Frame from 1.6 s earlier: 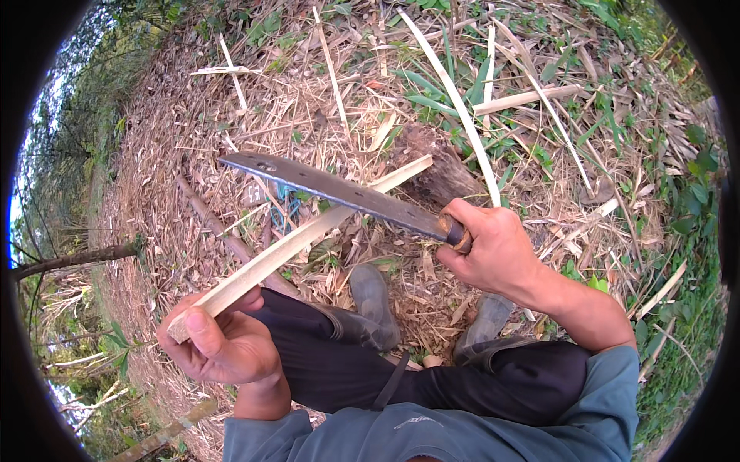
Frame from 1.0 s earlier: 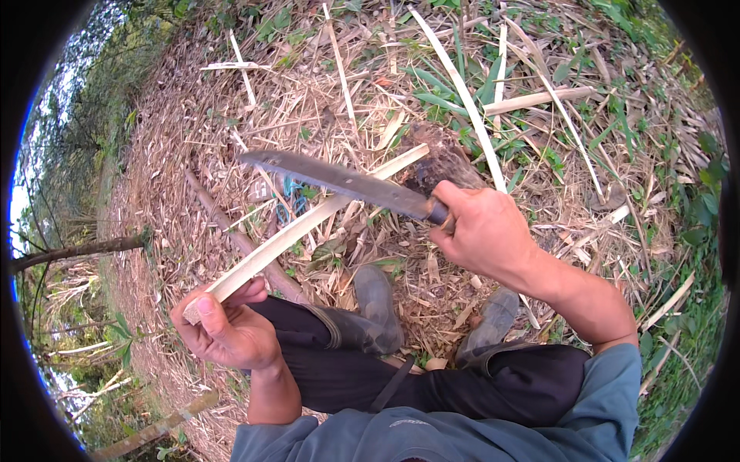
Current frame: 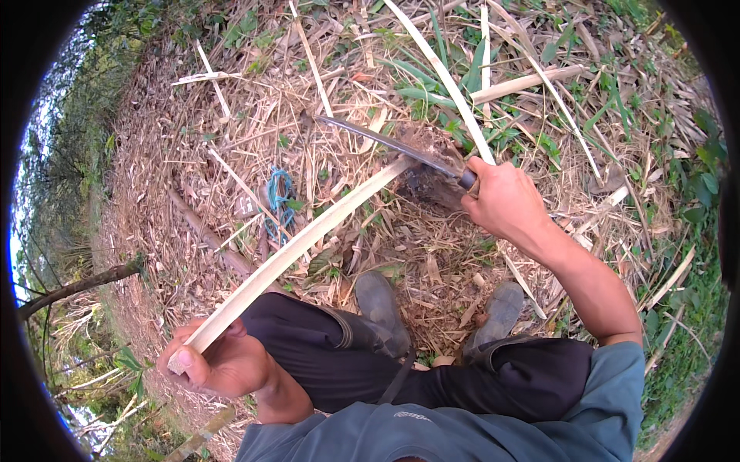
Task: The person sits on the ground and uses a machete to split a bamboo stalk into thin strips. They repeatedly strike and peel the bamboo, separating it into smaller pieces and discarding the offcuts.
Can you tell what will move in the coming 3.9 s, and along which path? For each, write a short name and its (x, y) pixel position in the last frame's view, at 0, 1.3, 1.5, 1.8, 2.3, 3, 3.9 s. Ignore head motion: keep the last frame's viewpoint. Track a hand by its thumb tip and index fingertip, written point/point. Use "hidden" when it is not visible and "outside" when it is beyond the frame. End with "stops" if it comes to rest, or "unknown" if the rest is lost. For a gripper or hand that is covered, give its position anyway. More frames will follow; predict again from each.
machete with holes in the blade: (410, 152) (343, 235) (362, 206) (340, 240) (406, 160) (367, 183) (459, 136)
long flat bamboo strip: (301, 243) (314, 263) (313, 255) (304, 266) (311, 255) (310, 264) (247, 177)
left hand: (175, 353)/(180, 341) (203, 352)/(202, 355) (198, 337)/(198, 347) (205, 329)/(210, 350) (195, 341)/(197, 346) (174, 377)/(198, 350) (71, 165)/(115, 125)
right hand: (469, 198)/(477, 185) (435, 255)/(442, 241) (440, 243)/(447, 231) (441, 243)/(450, 228) (470, 199)/(475, 187) (440, 232)/(448, 220) (482, 193)/(483, 192)

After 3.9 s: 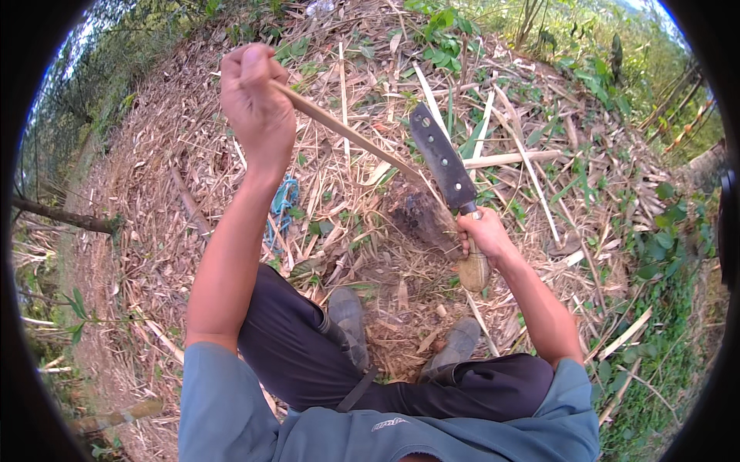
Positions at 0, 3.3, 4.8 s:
machete with holes in the blade: (451, 179) (487, 171) (507, 132)
long flat bamboo strip: (347, 133) (355, 125) (364, 76)
left hand: (248, 50)/(271, 57) (289, 37)/(299, 29) (311, 13)/(328, 5)
right hand: (460, 223)/(461, 224) (475, 224)/(475, 218) (517, 193)/(521, 184)

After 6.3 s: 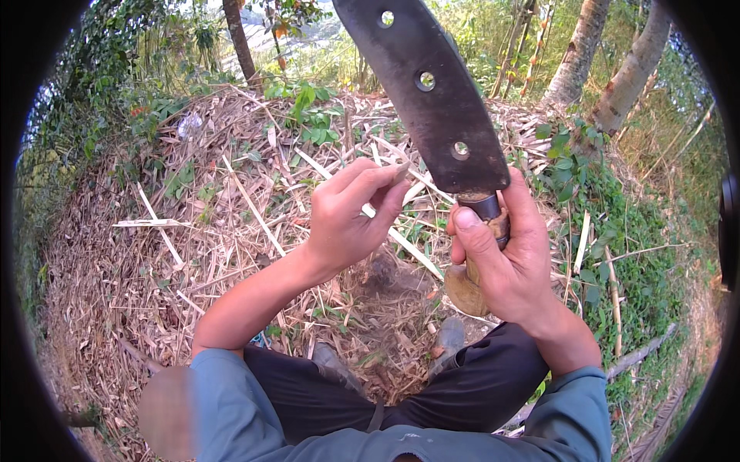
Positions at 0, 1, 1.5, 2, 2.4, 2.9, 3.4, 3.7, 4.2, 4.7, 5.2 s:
machete with holes in the blade: (449, 121) (441, 134) (458, 142) (458, 146) (477, 143) (503, 147) (467, 147) (471, 150) (478, 154) (456, 157) (412, 181)
long flat bamboo strip: (391, 185) (408, 186) (416, 187) (400, 208) (410, 201) (414, 192) (401, 207) (398, 207) (426, 194) (415, 195) (399, 190)
right hand: (461, 212)/(463, 169) (464, 219)/(463, 187) (467, 216)/(470, 184) (463, 217)/(469, 171) (473, 217)/(474, 172) (484, 220)/(490, 169) (467, 221)/(469, 177) (463, 217)/(463, 170) (476, 194)/(472, 164) (455, 201)/(463, 189) (420, 223)/(428, 211)

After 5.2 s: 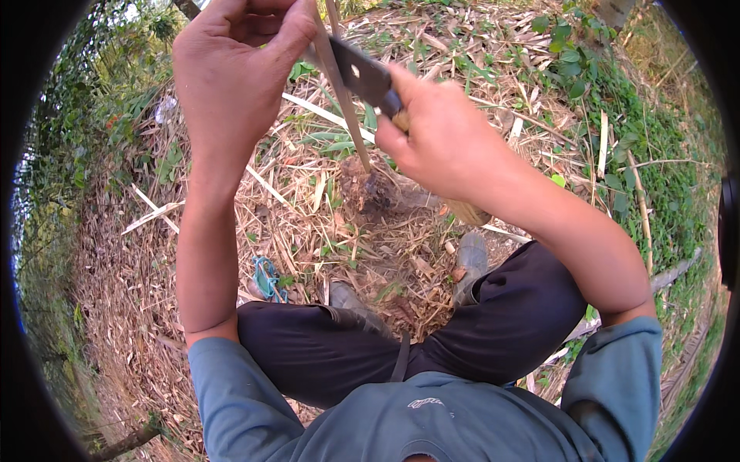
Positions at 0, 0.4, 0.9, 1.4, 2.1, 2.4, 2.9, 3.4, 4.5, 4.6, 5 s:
machete with holes in the blade: (361, 75) (335, 98) (356, 136) (351, 141) (380, 179) (379, 147) (355, 120) (247, 238) (300, 270) (346, 190) (368, 175)
long flat bamboo strip: (338, 87) (315, 98) (323, 109) (299, 93) (330, 152) (275, 142) (287, 163) (306, 204) (296, 271) (304, 247) (300, 244)
left hand: (303, 9)/(296, 3) outside/(259, 1) outside/(245, 4) (239, 12)/(232, 16) (263, 73)/(260, 80) (165, 95)/(169, 94) (180, 185)/(177, 188) (244, 273)/(221, 267) (260, 348)/(246, 340) (248, 345)/(242, 340) (238, 338)/(227, 332)
right hand: (384, 123)/(394, 108) (370, 138)/(375, 119) (392, 168)/(392, 151) (390, 172)/(393, 155) (414, 197)/(408, 185) (418, 180)/(422, 177) (409, 179)/(412, 163) (370, 267)/(365, 225) (397, 241)/(392, 221) (402, 220)/(403, 203) (412, 196)/(415, 183)

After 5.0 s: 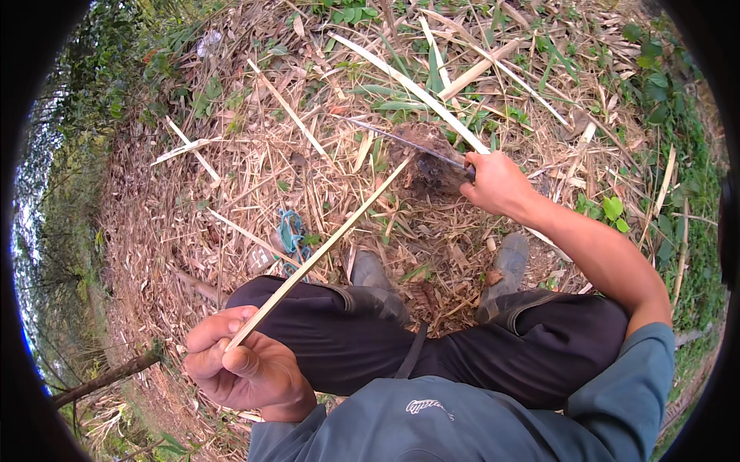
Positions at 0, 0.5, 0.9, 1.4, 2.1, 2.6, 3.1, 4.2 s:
machete with holes in the blade: (422, 149) (377, 186) (402, 166) (428, 143) (400, 197) (429, 150) (393, 185) (310, 285)
long flat bamboo strip: (324, 248) (335, 257) (339, 256) (332, 253) (347, 258) (325, 252) (324, 245) (344, 238)
left hand: (233, 364)/(225, 342) (263, 389)/(243, 363) (258, 387)/(240, 360) (251, 380)/(238, 355) (264, 401)/(253, 381) (235, 371)/(220, 345) (223, 364)/(215, 340) (238, 387)/(211, 360)
right hand: (468, 185)/(474, 171) (445, 231)/(449, 210) (458, 201)/(463, 186) (476, 184)/(481, 174) (479, 211)/(479, 196) (485, 190)/(486, 174) (470, 207)/(470, 191) (422, 271)/(425, 241)

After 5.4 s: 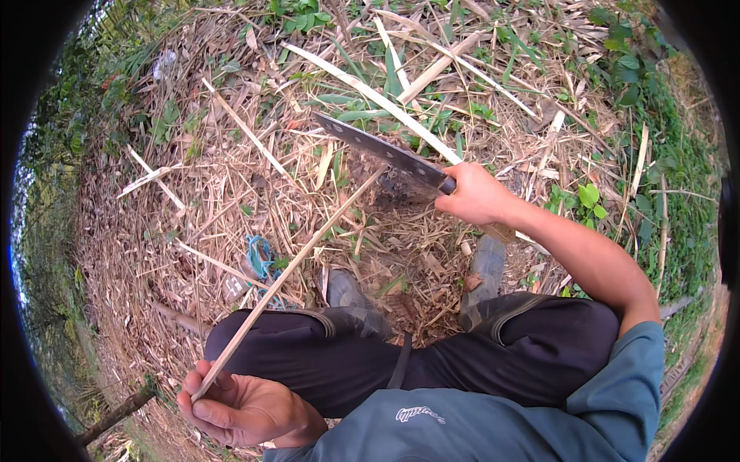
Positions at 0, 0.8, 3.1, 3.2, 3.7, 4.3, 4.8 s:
machete with holes in the blade: (395, 156) (520, 138) (519, 151) stops
long flat bamboo strip: (295, 263) (217, 209) (299, 243) (300, 235) (287, 264) stops
thin bamboo sliver: hidden hidden (461, 1) outside (387, 59) (435, 88) (446, 60)
left hand: (197, 416)/(172, 382) (74, 171)/(78, 161) (214, 211)/(219, 210) (212, 205)/(216, 205) (275, 63)/(262, 36) (351, 117)/(325, 137) (252, 91)/(238, 79)
right hand: (444, 199)/(450, 192) (514, 171)/(523, 173) (463, 21)/(467, 25) (465, 18)/(468, 23) (512, 105)/(521, 95) (540, 99)/(544, 96) (531, 96)/(537, 110)

